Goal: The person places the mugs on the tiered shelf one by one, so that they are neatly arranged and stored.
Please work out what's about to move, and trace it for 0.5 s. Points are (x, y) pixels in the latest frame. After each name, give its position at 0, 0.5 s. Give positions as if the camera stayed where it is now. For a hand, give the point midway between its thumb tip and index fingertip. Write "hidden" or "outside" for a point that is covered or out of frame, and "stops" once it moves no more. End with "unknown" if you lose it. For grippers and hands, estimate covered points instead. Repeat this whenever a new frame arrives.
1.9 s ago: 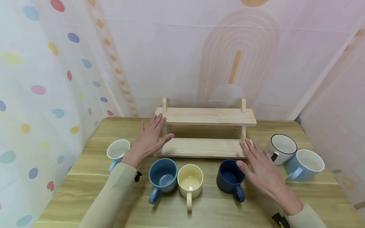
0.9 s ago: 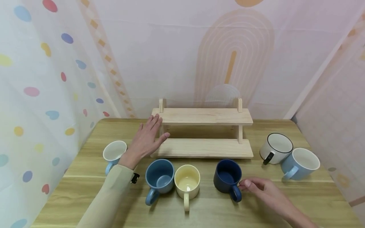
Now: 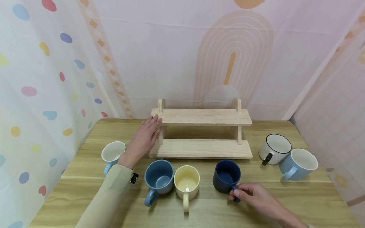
right hand: (223, 192) (229, 185)

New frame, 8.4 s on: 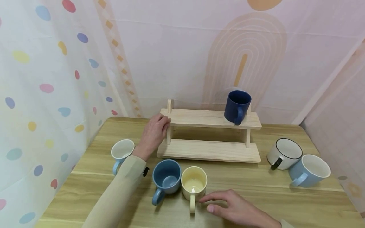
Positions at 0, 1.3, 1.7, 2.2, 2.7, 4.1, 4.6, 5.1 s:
pale yellow mug: (194, 184) (194, 185) (196, 186) (198, 185) (199, 183) (206, 158) (208, 146) (209, 133)
right hand: (195, 203) (185, 207) (192, 208) (197, 202) (200, 194) (207, 171) (207, 161) (207, 148)

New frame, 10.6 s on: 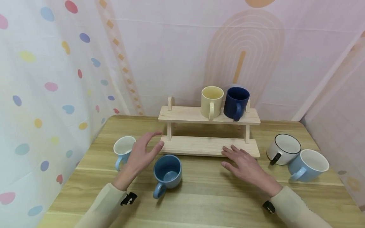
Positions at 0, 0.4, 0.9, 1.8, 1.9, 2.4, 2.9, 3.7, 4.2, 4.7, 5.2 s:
teal blue mug: (168, 172) (168, 172) (168, 172) (168, 172) (168, 172) (168, 172) (168, 172) (167, 161) (171, 149) (175, 131) (179, 114)
left hand: (155, 137) (146, 148) (139, 163) (145, 185) (147, 185) (151, 187) (149, 184) (145, 173) (151, 161) (157, 148) (162, 130)

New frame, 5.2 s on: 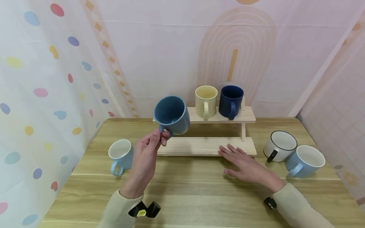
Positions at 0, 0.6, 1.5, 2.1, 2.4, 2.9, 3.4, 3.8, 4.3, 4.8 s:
teal blue mug: (172, 115) (176, 106) (180, 102) stops
left hand: (156, 133) (166, 121) (172, 111) (174, 109) (175, 108) (174, 111) (167, 118) (165, 130) (146, 139) (123, 145)

